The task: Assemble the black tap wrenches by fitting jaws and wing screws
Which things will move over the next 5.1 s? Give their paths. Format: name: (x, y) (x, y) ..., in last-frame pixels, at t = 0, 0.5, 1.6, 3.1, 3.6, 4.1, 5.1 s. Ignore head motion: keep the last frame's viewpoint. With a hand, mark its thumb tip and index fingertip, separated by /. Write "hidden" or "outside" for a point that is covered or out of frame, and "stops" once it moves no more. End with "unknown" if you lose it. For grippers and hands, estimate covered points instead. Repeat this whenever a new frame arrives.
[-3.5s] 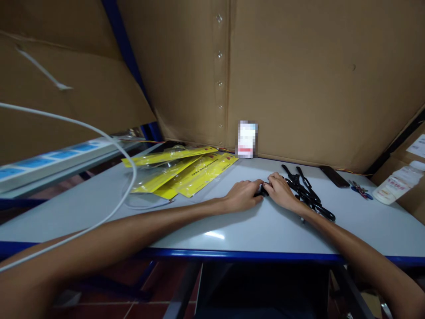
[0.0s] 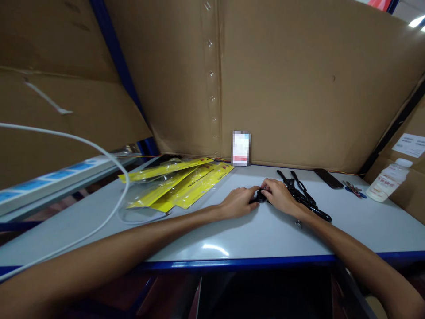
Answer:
black two-handled tool body: (261, 195) (261, 195) (261, 195) (261, 191) (233, 185) stops
black two-handled tool body: (312, 207) (312, 207) (312, 207) (312, 207) (312, 207) (300, 201) (272, 194)
left hand: (255, 203)/(260, 191) (256, 203)/(261, 190) (256, 203)/(259, 194) (254, 196)/(257, 191) (282, 253)/(299, 229) (315, 232)/(322, 220) (270, 203)/(281, 202)
right hand: (264, 191)/(261, 191) (265, 191)/(261, 188) (265, 193)/(262, 194) (300, 187)/(303, 189) (312, 215)/(312, 206) (306, 193)/(305, 196) (309, 188)/(302, 184)

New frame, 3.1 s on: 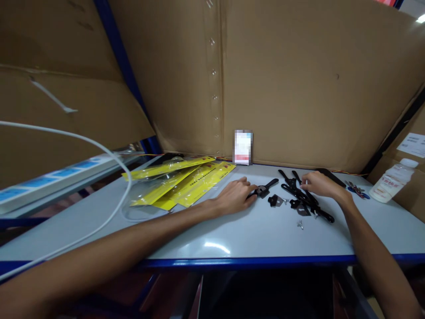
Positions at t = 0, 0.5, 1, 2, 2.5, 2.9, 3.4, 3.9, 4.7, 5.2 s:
black two-handled tool body: (263, 191) (234, 184) stops
black two-handled tool body: (312, 205) (312, 205) (301, 201) (273, 193) (258, 191) (252, 181) (248, 180) stops
black two-handled tool body: (293, 186) (293, 186) (293, 186) (294, 186) (294, 185) (295, 189) (275, 202) (276, 208) stops
slotted steel plate: (303, 211) (303, 211) (303, 211) (303, 211) (303, 211) (303, 211) (303, 211) (293, 193) (278, 204) (277, 205)
small black jaw cap: (272, 200) (272, 200) (272, 200) hidden hidden (257, 196) hidden hidden hidden hidden
left hand: (256, 196)/(259, 190) (283, 253)/(301, 229) (317, 232)/(324, 221) (272, 203)/(283, 201) (253, 195)/(258, 198) (254, 186)/(258, 186) (263, 206)/(261, 206) (265, 213)/(263, 211) (265, 211)/(264, 209) (265, 208)/(263, 208)
right hand: (302, 187)/(305, 189) (314, 215)/(314, 206) (308, 193)/(307, 196) (311, 188)/(304, 183) (303, 188)/(300, 189) (304, 190)/(299, 191) (297, 190)/(295, 187) (296, 200)/(297, 193) (277, 199)/(277, 194) (276, 201)/(273, 200)

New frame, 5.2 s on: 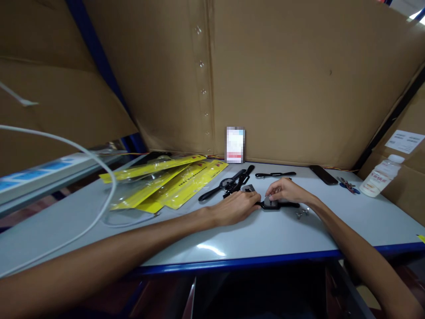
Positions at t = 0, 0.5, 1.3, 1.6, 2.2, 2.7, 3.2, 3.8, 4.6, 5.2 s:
small black jaw cap: (287, 180) (287, 180) (287, 180) (285, 180) (270, 201) stops
silver wing screw: (305, 211) (305, 211) (305, 211) (305, 211) (305, 211) (305, 211) (305, 211) hidden hidden (270, 198)
left hand: (259, 206)/(256, 206) (259, 207)/(256, 206) (259, 206)/(256, 207) (259, 206)/(256, 207) (259, 206)/(256, 208) (259, 206)/(255, 208) (259, 206)/(255, 209) (259, 206)/(255, 208) (259, 206)/(268, 199) (259, 206)/(260, 206)
right hand: (270, 199)/(267, 198) (271, 199)/(267, 199) (291, 176)/(293, 176) (284, 186)/(285, 181) (273, 199)/(276, 200) (286, 204)/(289, 203) (296, 213)/(302, 206) (305, 196)/(306, 198) (273, 196)/(275, 197) (273, 198)/(273, 200)

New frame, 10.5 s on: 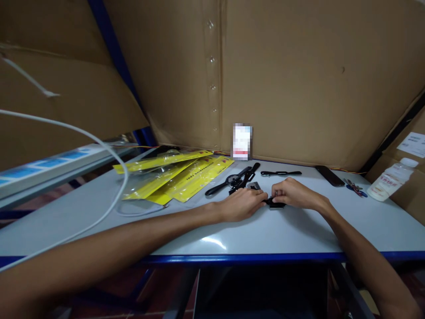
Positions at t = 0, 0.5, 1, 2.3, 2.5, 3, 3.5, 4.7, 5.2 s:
black two-handled tool body: (276, 202) (276, 204) (282, 212) (278, 217) stops
small black jaw cap: (275, 201) (276, 203) hidden (279, 216) stops
left hand: (264, 204)/(263, 204) (265, 203)/(263, 204) (282, 208)/(277, 207) (280, 211)/(270, 214) (277, 211)/(282, 212) (278, 209)/(269, 214) (276, 213)/(274, 211) (273, 215)/(283, 212) (280, 211)/(287, 212)
right hand: (275, 199)/(274, 201) (295, 215)/(287, 209) (296, 228)/(289, 220) (292, 237)/(286, 229) (290, 236)/(285, 229) stops

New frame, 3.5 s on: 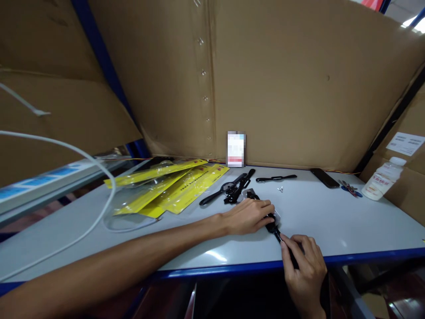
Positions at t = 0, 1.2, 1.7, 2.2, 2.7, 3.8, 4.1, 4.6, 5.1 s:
left hand: (272, 219)/(270, 217) (269, 222)/(278, 218) (275, 217)/(283, 217) (276, 215)/(272, 221) (268, 218)/(268, 220) (271, 217)/(270, 223) (272, 214)/(272, 221) (265, 215)/(266, 220) (265, 215)/(264, 223)

